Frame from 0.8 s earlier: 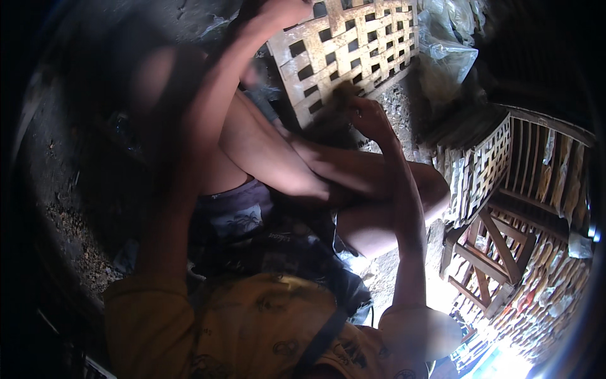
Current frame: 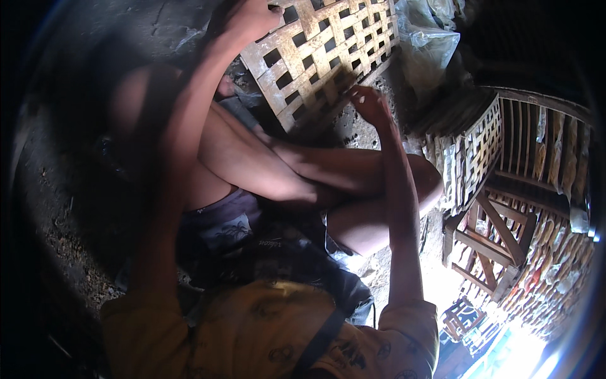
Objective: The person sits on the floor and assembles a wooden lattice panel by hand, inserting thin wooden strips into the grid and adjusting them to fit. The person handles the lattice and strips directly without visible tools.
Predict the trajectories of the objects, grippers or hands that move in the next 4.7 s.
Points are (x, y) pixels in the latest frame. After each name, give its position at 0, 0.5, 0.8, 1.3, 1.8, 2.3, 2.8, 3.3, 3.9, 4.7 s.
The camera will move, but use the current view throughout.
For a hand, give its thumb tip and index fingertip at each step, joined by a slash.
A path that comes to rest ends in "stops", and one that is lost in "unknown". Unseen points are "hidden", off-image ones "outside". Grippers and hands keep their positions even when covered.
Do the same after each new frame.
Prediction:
small thin wooden strip: (348, 94) (357, 90) (375, 83) (363, 89) (353, 97) (346, 94) (357, 94) (356, 91) (361, 86) (359, 95)
left hand: (275, 11)/outside (292, 14)/outside (283, 9)/outside (297, 15)/(293, 4) (292, 13)/(286, 5) (284, 7)/outside (292, 8)/outside stops
right hand: (350, 95)/(348, 92) (361, 90)/(360, 84) (379, 83)/(378, 83) (362, 89)/(363, 87) (354, 97)/(352, 93) (347, 96)/(346, 94) (358, 98)/(358, 98) (365, 92)/(361, 88) (368, 86)/(364, 84) (365, 91)/(361, 89)

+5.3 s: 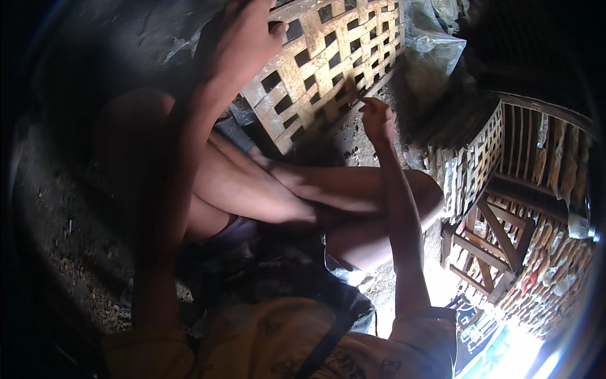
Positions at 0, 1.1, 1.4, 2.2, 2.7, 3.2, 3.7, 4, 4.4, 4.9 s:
woven wooden lattice panel: (328, 66) (338, 53) (341, 57) (341, 45) (346, 46) (344, 47) (345, 46) (341, 46) (338, 51) (333, 51)
small thin wooden strip: (360, 101) (356, 103) (357, 100) (372, 54) (346, 6) (334, 6) (349, 4) (353, 4) (335, 2) (324, 2)
left hand: (287, 20)/(281, 5) (274, 28)/(261, 13) (276, 28)/(265, 17) (260, 33)/(244, 25) (278, 34)/(258, 31) (272, 35)/(247, 36) (268, 35)/(249, 33) (265, 37)/(243, 37) (263, 36)/(247, 34) (258, 38)/(239, 39)
right hand: (367, 105)/(362, 99) (362, 110)/(355, 104) (359, 106)/(356, 101) (374, 60)/(373, 66) (334, 13)/(338, 17) (337, 12)/(335, 24) (342, 12)/(346, 21) (345, 9)/(342, 22) (327, 12)/(325, 20) (323, 11)/(318, 13)

